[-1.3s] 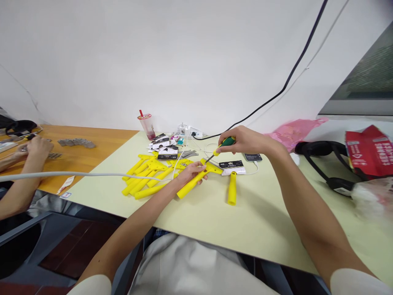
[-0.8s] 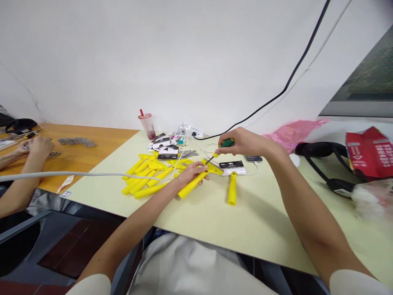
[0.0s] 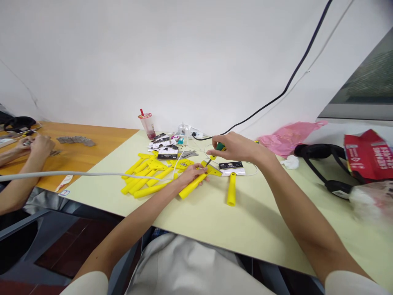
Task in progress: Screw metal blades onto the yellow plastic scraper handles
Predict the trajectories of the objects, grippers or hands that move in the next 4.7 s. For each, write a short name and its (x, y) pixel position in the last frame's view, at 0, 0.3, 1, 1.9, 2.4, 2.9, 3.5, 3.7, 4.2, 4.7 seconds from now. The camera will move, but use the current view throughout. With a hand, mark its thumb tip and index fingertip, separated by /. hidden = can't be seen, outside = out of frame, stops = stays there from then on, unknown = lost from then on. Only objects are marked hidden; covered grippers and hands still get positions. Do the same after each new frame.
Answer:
green and yellow screwdriver: (215, 153) (213, 153) (207, 151) (203, 149) (203, 150) (206, 150) (202, 149) stops
right hand: (209, 153)/(217, 152) (212, 155)/(214, 151) (201, 149)/(202, 144) (198, 149)/(195, 137) (197, 149)/(197, 141) (198, 149)/(202, 142) (198, 151)/(196, 140) (198, 151)/(197, 139) (197, 151)/(198, 139) (196, 153)/(198, 137)

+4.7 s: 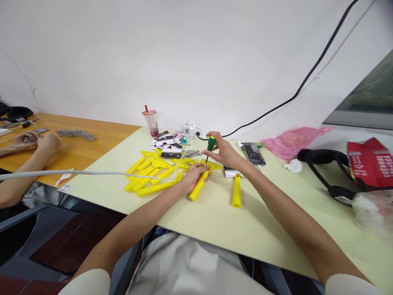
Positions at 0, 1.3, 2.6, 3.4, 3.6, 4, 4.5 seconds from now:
yellow plastic scraper handle: (202, 180) (202, 179) (200, 177) (199, 177) (199, 178) (199, 175) (197, 171)
left hand: (210, 166)/(206, 166) (211, 165)/(204, 164) (209, 163)/(201, 162) (209, 164)/(199, 161) (210, 166)/(198, 161) (209, 160)/(197, 158) (207, 156)/(195, 155)
right hand: (203, 153)/(205, 137) (206, 150)/(205, 140) (209, 150)/(212, 147) (207, 152)/(220, 149) (205, 149)/(221, 151) (207, 142)/(221, 150) (208, 143)/(221, 147)

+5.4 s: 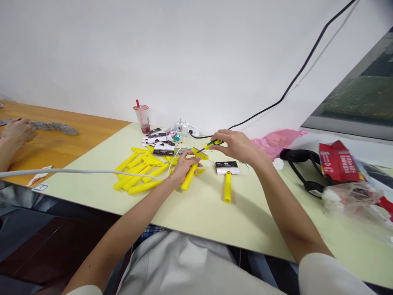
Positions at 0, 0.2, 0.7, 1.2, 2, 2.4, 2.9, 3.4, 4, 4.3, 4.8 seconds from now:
green and yellow screwdriver: (209, 145) (218, 144) (222, 162) (257, 182) (257, 193) (253, 190) (254, 184) (239, 157) (232, 157) stops
yellow scraper with black and white card sleeve: (228, 182) (228, 182) (227, 183) (259, 186) (268, 198) stops
left hand: (202, 157)/(192, 155) (201, 157)/(190, 155) (195, 154)/(185, 153) (199, 155)/(188, 154) (206, 162)/(196, 158) (207, 165)/(197, 159) (207, 164)/(198, 160) (207, 168)/(200, 165) stops
right hand: (209, 145)/(212, 144) (213, 140)/(222, 142) (218, 168)/(224, 167) (255, 186)/(258, 184) (257, 191)/(265, 195) (250, 186)/(263, 193) (251, 180)/(264, 186) (233, 154)/(248, 157) (227, 156)/(239, 155) stops

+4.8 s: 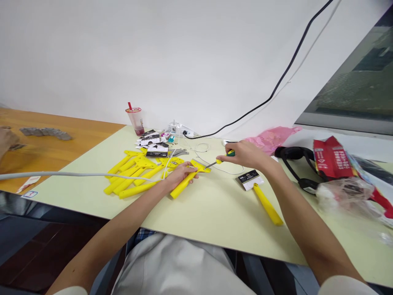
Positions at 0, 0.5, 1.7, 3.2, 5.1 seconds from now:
green and yellow screwdriver: (222, 159) (223, 159) (251, 145) (236, 154) (239, 141)
yellow plastic scraper handle: (187, 179) (187, 179) (187, 176) (184, 173) (184, 172)
left hand: (200, 169)/(193, 167) (200, 169)/(193, 167) (197, 164)/(189, 161) (193, 162)/(188, 156) (193, 161)/(187, 156)
right hand: (217, 157)/(230, 157) (217, 157)/(230, 157) (252, 144)/(254, 155) (237, 154)/(237, 160) (240, 142)/(241, 148)

